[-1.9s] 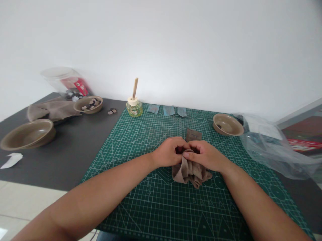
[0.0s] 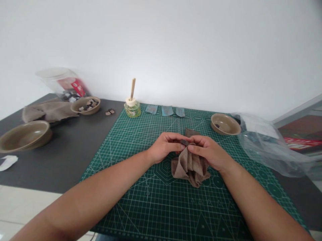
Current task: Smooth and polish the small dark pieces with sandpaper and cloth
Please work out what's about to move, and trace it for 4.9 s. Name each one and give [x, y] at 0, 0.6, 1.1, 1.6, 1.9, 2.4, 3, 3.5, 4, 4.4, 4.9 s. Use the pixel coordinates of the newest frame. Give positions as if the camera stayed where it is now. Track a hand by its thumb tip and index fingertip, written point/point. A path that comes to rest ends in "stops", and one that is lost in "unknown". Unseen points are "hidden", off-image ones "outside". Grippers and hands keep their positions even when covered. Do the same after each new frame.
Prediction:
small dark piece: [185, 143] [184, 142] [184, 143] [175, 140] [181, 140] [180, 140] [181, 140] [182, 140] stops
left hand: [186, 149]/[190, 141] [183, 148]/[188, 139] [185, 144]/[186, 141] [173, 144]/[176, 132] [181, 138]/[180, 131] [183, 143]/[182, 135] [184, 146]/[185, 139] [185, 146]/[189, 140] [185, 148]/[194, 146] [186, 147]/[189, 139] [184, 146]/[186, 140]

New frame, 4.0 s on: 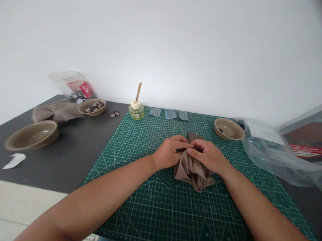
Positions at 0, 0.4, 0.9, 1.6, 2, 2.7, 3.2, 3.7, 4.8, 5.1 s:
small dark piece: [187, 145] [187, 146] [187, 145] [188, 145] [185, 148] [190, 153] [184, 156] [183, 158] [190, 147] [190, 147]
left hand: [189, 151]/[198, 150] [190, 151]/[193, 143] [188, 149]/[190, 144] [189, 150]/[191, 146] [189, 150]/[192, 151] [191, 157]/[193, 155] [194, 160]/[191, 162] [193, 161]/[195, 161] [192, 151]/[188, 147] [189, 150]/[189, 147]
right hand: [185, 149]/[188, 152] [188, 148]/[190, 153] [190, 146]/[192, 150] [192, 144]/[195, 148] [188, 148]/[192, 150] [191, 155]/[188, 157] [185, 158]/[190, 159] [185, 161]/[190, 160] [188, 155]/[186, 154] [188, 154]/[187, 156]

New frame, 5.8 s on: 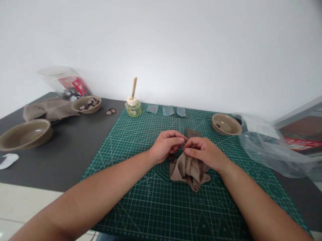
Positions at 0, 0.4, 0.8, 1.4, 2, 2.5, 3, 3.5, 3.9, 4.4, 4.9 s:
brown polishing cloth: [190, 170] [189, 172] [184, 180] [189, 167] [188, 167] stops
small dark piece: [172, 158] [172, 158] [173, 157] [187, 140] stops
left hand: [185, 140]/[185, 140] [181, 132]/[183, 138] [180, 131]/[183, 137] [188, 144]/[186, 144] [186, 141]/[187, 142] [185, 140]/[186, 142] [185, 142]/[186, 142] [189, 144]/[185, 143] stops
right hand: [183, 151]/[184, 153] [180, 157]/[178, 154] [173, 161]/[171, 156] [187, 142]/[183, 136] [187, 144]/[184, 137] [186, 144]/[183, 137] [187, 144]/[183, 136] [187, 144]/[182, 136] [185, 146]/[179, 137] stops

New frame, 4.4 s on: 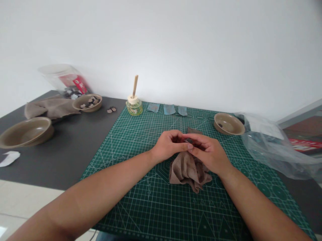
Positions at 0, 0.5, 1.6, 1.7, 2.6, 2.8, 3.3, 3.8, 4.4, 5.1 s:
left hand: [193, 147]/[185, 143] [192, 145]/[186, 143] [189, 143]/[187, 142] [189, 143]/[187, 143] [186, 145]/[185, 143] stops

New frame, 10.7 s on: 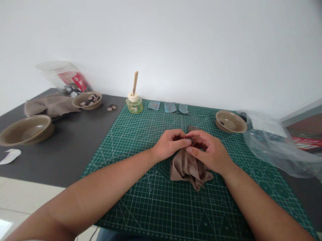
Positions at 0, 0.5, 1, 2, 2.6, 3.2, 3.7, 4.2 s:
right hand: [187, 148]/[185, 138] [187, 148]/[185, 138] [189, 150]/[185, 136] [191, 142]/[190, 133] [190, 142]/[189, 136] [189, 144]/[186, 138] [188, 144]/[185, 137] [188, 141]/[188, 140]

